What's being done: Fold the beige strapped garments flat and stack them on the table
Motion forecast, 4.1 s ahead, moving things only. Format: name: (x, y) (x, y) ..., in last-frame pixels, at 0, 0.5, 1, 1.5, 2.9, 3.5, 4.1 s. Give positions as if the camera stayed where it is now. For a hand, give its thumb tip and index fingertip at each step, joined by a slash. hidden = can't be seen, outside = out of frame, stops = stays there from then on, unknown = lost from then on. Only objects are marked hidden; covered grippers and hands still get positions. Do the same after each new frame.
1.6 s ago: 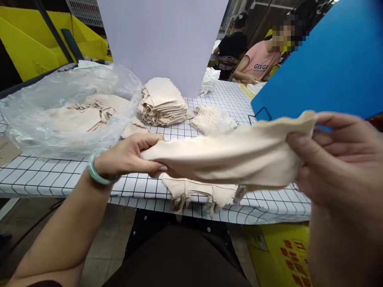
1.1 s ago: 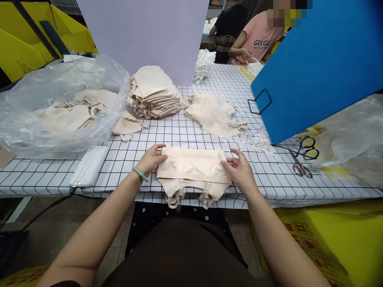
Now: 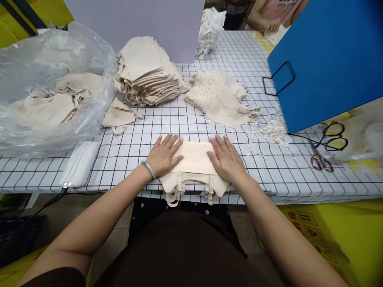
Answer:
beige strapped garment: (119, 115) (119, 115) (119, 115) (119, 115) (119, 115) (117, 112) (128, 97)
left hand: (183, 157)/(185, 143) (174, 213)/(174, 209) (165, 198)/(171, 189) (167, 158)/(165, 144) (169, 158)/(169, 144) (115, 121)/(116, 114) (96, 70)/(104, 63)
right hand: (208, 153)/(209, 140) (170, 163)/(161, 152) (167, 162)/(159, 148) (241, 152)/(241, 149) (200, 156)/(202, 139) (123, 111)/(123, 112) (69, 37)/(97, 51)

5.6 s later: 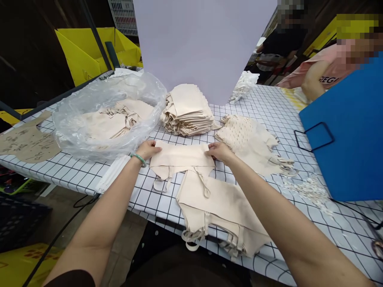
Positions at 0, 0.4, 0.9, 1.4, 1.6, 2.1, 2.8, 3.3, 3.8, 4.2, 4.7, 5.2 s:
beige strapped garment: (182, 158) (218, 139) (255, 247) (226, 209) (226, 207) (222, 201) (225, 204) hidden hidden hidden hidden hidden
stack of beige strapped garments: hidden hidden hidden hidden hidden hidden hidden (220, 202) (221, 202) (222, 207) (244, 214) (171, 84)
left hand: (164, 150)/(159, 148) (171, 136)/(165, 128) (209, 206)/(205, 193) (195, 186)/(191, 184) (195, 181)/(190, 180) (193, 176)/(189, 176) (213, 190)/(211, 172) (196, 182)/(185, 174) (195, 186)/(192, 180) (193, 191)/(191, 177) (207, 196)/(201, 173) (108, 48)/(109, 48)
right hand: (201, 151)/(207, 149) (272, 135)/(273, 126) (323, 239)/(315, 222) (264, 211)/(265, 213) (267, 209)/(266, 212) (266, 208)/(266, 210) (243, 196)/(246, 181) (248, 199)/(262, 200) unknown

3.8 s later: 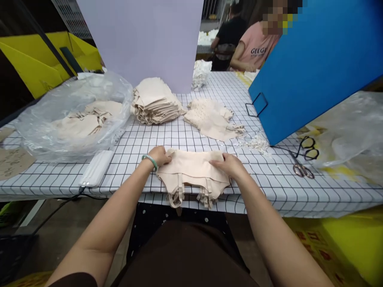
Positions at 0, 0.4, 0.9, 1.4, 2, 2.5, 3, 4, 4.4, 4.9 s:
stack of beige strapped garments: (193, 170) (194, 173) (199, 166) (113, 72) (66, 83) (105, 114) (110, 114) (102, 112) stops
left hand: (170, 161)/(165, 156) (167, 165)/(165, 156) (162, 152)/(162, 142) (54, 51)/(56, 51) (17, 50)/(29, 57) (86, 99)/(87, 101) (97, 101)/(100, 104) (111, 82)/(114, 79) (187, 133)/(191, 132) (194, 141)/(195, 139)

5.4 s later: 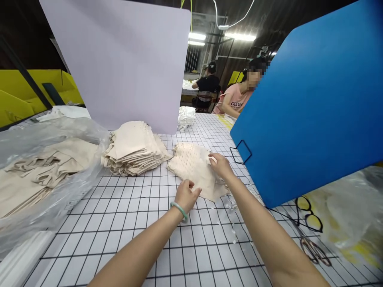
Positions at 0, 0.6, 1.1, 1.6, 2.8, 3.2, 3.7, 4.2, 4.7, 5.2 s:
beige strapped garment: (205, 174) (203, 171) (216, 155) (160, 256) (161, 247) (164, 239) (166, 243) stops
beige strapped garment: hidden hidden hidden hidden hidden hidden (199, 173) (193, 169) (191, 168) (195, 137)
left hand: (201, 189)/(195, 188) (199, 168)/(195, 154) (165, 168)/(163, 166) (122, 248)/(112, 252) (181, 251)/(186, 233) (190, 250)/(192, 222) (193, 197)/(186, 190) (185, 177)/(184, 177) (183, 157)/(182, 144) (155, 146)/(156, 145)
right hand: (209, 159)/(206, 158) (205, 150)/(204, 147) (265, 140)/(273, 137) (191, 223)/(195, 225) outside outside (202, 215)/(196, 202) unknown

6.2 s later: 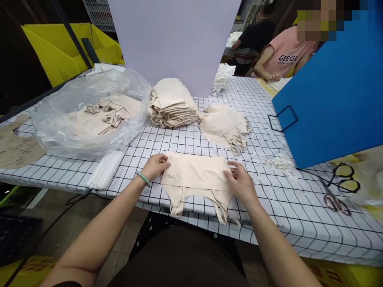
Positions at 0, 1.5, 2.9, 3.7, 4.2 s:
left hand: (173, 164)/(169, 161) (167, 154)/(163, 154) (225, 183)/(227, 169) (189, 167)/(189, 154) (207, 131)/(206, 123)
right hand: (225, 171)/(227, 164) (231, 163)/(232, 163) (236, 218)/(237, 223) (202, 171)/(202, 157) (228, 124)/(224, 123)

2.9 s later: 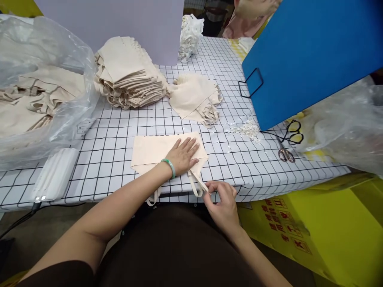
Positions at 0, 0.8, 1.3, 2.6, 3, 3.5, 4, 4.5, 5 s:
beige strapped garment: hidden (188, 95) (189, 88) (195, 30) (178, 162) (171, 159) (168, 154) (170, 154) (171, 155)
left hand: (199, 159)/(200, 145) (161, 151)/(159, 137) (176, 108)/(174, 99) (131, 41)/(126, 44) (132, 147)/(130, 145) (137, 147)/(134, 148) (136, 145)/(135, 146) (159, 149)/(158, 136) (162, 192)/(155, 199)
right hand: (209, 190)/(209, 195) (175, 152)/(173, 138) (196, 97)/(192, 96) outside (213, 131)/(213, 131) (200, 142)/(202, 139) (198, 141)/(197, 136) (176, 145)/(175, 132) (146, 157)/(138, 145)

